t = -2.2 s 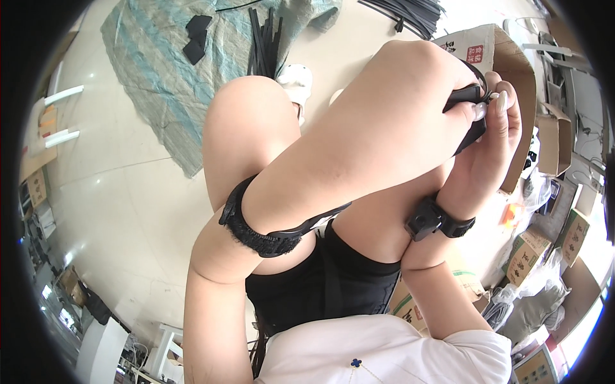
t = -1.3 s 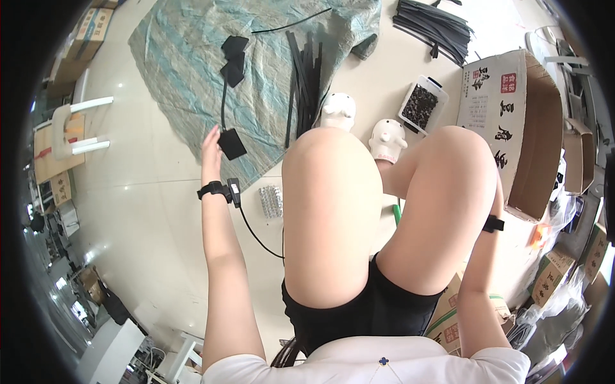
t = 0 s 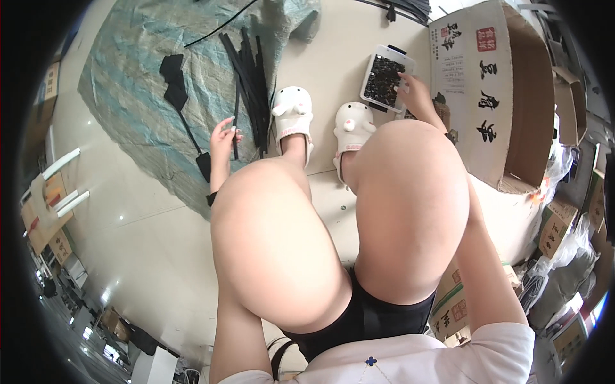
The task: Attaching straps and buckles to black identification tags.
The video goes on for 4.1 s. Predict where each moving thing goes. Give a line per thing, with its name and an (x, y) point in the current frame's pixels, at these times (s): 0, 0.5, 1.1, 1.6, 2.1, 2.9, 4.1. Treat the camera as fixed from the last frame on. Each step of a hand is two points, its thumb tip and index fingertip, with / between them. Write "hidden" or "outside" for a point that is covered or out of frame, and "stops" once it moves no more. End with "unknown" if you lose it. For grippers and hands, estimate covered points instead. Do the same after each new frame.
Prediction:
black leather strap: (236, 113) (170, 149) (109, 205) (112, 216) (124, 285) outside outside
black identification tag: hidden hidden hidden hidden hidden (449, 152) outside
black identification tag: hidden hidden hidden hidden hidden (430, 218) (454, 250)
large printed cardboard box: (500, 96) (497, 109) (503, 149) stops
left hand: (240, 124)/(238, 114) (156, 186)/(158, 164) (110, 233)/(102, 216) (112, 246)/(103, 230) (99, 314)/(99, 313) outside outside/(328, 376)
right hand: (408, 85)/(409, 78) (478, 160)/(483, 159) (483, 142)/(476, 142) (437, 165)/(439, 160) (449, 162)/(454, 164) (455, 192)/(458, 153) (412, 380)/(334, 335)

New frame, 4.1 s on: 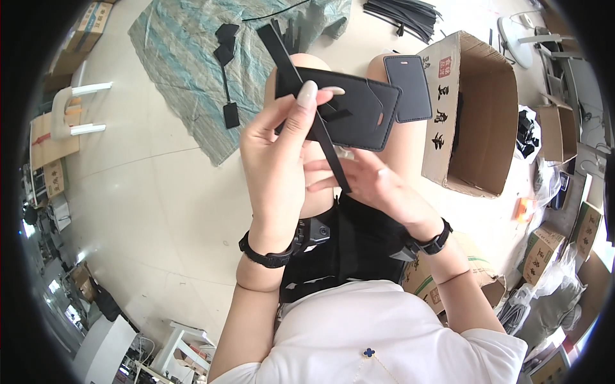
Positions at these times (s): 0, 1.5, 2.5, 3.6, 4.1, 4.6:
black leather strap: (311, 113) hidden hidden (363, 167) (358, 195) (380, 201)
black identification tag: (344, 108) (331, 175) (349, 181) (372, 180) (356, 181) (370, 196)
left hand: (304, 88)/(326, 93) (300, 173)/(303, 135) (334, 186)/(337, 156) (362, 194)/(355, 163) (334, 182)/(340, 163) (348, 192)/(356, 172)
right hand: (392, 164)/(326, 142) (376, 196)/(364, 219) (473, 189)/(394, 130) (407, 167)/(378, 134) (387, 220)/(368, 213) (377, 225)/(384, 207)

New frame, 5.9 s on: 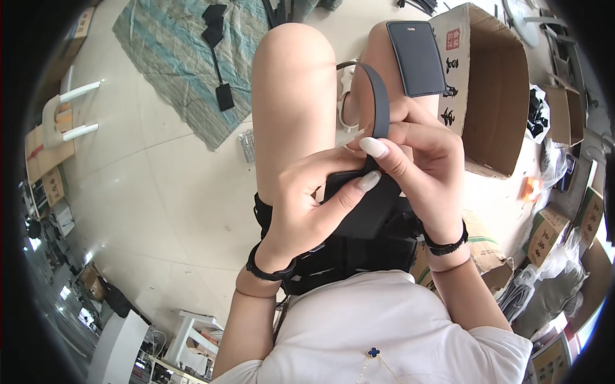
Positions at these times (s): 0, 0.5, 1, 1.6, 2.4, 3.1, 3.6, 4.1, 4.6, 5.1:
black leather strap: (378, 88) (289, 56) (272, 32) (281, 42) (382, 10) outside outside outside outside outside
black identification tag: (363, 204) (305, 172) (296, 134) (308, 133) (406, 80) (414, 78) (393, 70) (397, 74) (408, 74) (427, 50)
small dark metal screw: hidden hidden hidden hidden hidden hidden (454, 40) (469, 47) stops
left hand: (367, 179)/(365, 163) (286, 133)/(294, 129) (266, 99)/(269, 93) (286, 103)/(281, 108) (391, 44)/(389, 71) (427, 52)/(423, 56) (409, 37)/(402, 38) (403, 40)/(397, 38) (421, 57)/(414, 42) (418, 48)/(417, 34)
right hand: (369, 148)/(363, 145) (486, 110)/(477, 96) (388, 87)/(395, 78) (380, 59)/(383, 58) (418, 38)/(419, 38) (506, 58)/(491, 53) (458, 27)/(457, 43) (474, 33)/(465, 41) (451, 29)/(440, 39) (458, 29)/(439, 25)

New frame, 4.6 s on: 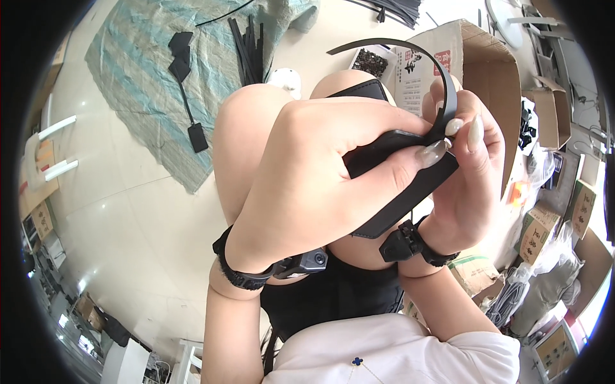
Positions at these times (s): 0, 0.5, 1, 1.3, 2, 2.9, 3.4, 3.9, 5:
black leather strap: (423, 52) (411, 47) (426, 44) (432, 40) (443, 31) (500, 44) (521, 55) (550, 168) (270, 9)
black identification tag: (402, 187) (432, 149) (433, 153) (434, 147) (432, 148) (409, 215) (398, 153) (398, 206) (247, 139)
small dark metal screw: (483, 135) (481, 136) (479, 138) (467, 140) hidden hidden (451, 145) (445, 154) hidden
left hand: (422, 160)/(415, 133) (418, 143)/(421, 123) (430, 153)/(433, 133) (432, 150)/(433, 128) (422, 150)/(430, 128) (462, 167)/(460, 140) (436, 180)/(414, 120) (416, 174)/(414, 151) (181, 58)/(229, 40)
right hand: (475, 133)/(449, 127) (479, 116)/(449, 95) (513, 139)/(443, 74) (486, 150)/(425, 89) (477, 137)/(442, 105) (512, 172)/(455, 142) (486, 119)/(468, 111) (464, 108)/(454, 74) (395, 114)/(397, 111)

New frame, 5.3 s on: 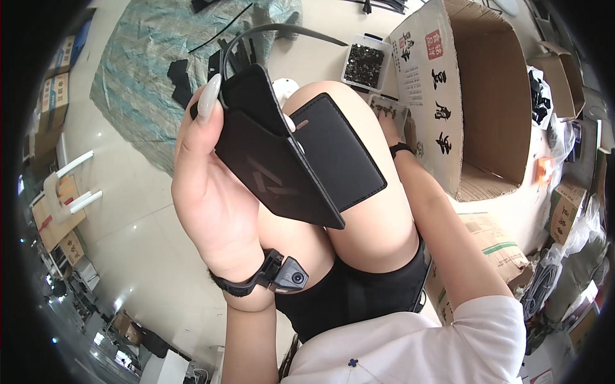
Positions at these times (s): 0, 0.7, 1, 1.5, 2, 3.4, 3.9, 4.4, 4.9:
black leather strap: (264, 28) (296, 25) (336, 41) (402, 65) (371, 52) (369, 62) (374, 55) (378, 53) (378, 46)
black identification tag: (274, 154) (306, 147) (350, 164) (396, 192) (417, 178) (429, 155) (408, 155) stops
small dark metal screw: hidden (267, 59) (340, 88) hidden hidden hidden hidden hidden hidden
small metal stud cap: hidden hidden (455, 128) (443, 185) hidden (437, 153) (433, 143) (429, 145) (427, 150)
left hand: (182, 107)/(215, 92) (230, 102)/(261, 76) (331, 123)/(343, 111) (405, 197)/(401, 163) (390, 198)/(394, 172) (385, 177)/(384, 159) (383, 168)/(387, 142) (387, 166)/(389, 143) (383, 165)/(385, 147)
right hand: (379, 126)/(383, 114) (390, 110)/(391, 113) (458, 118)/(450, 125) (434, 196)/(446, 163) (399, 200)/(435, 168) (436, 163)/(433, 133) (432, 150)/(424, 129) (436, 162)/(417, 121) (422, 161)/(424, 121)

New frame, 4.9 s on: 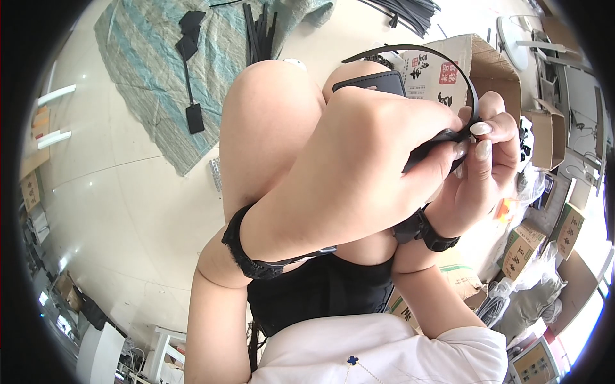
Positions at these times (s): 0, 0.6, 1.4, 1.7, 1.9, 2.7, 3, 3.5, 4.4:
black leather strap: (442, 56) (445, 67) (449, 76) (454, 69) (452, 60) (455, 71) (463, 46) (165, 84) (165, 84)
black identification tag: (430, 150) (431, 151) (433, 155) (444, 151) (433, 149) (460, 148) (464, 152) (179, 120) (179, 120)
small metal stud cap: (475, 139) (479, 145) (478, 143) (478, 142) (478, 141) (490, 147) (496, 150) hidden hidden
left hand: (434, 143)/(441, 129) (439, 149)/(446, 132) (444, 160)/(450, 141) (438, 151)/(455, 132) (435, 149)/(448, 129) (435, 153)/(455, 134) (424, 139)/(441, 108) (163, 120)/(153, 109) (295, 174)/(304, 97)
right hand: (475, 144)/(473, 119) (480, 153)/(476, 126) (484, 149)/(477, 119) (473, 135)/(491, 136) (466, 142)/(476, 112) (475, 134)/(495, 143) (519, 166)/(512, 149) (430, 115)/(432, 107) (361, 86)/(369, 77)

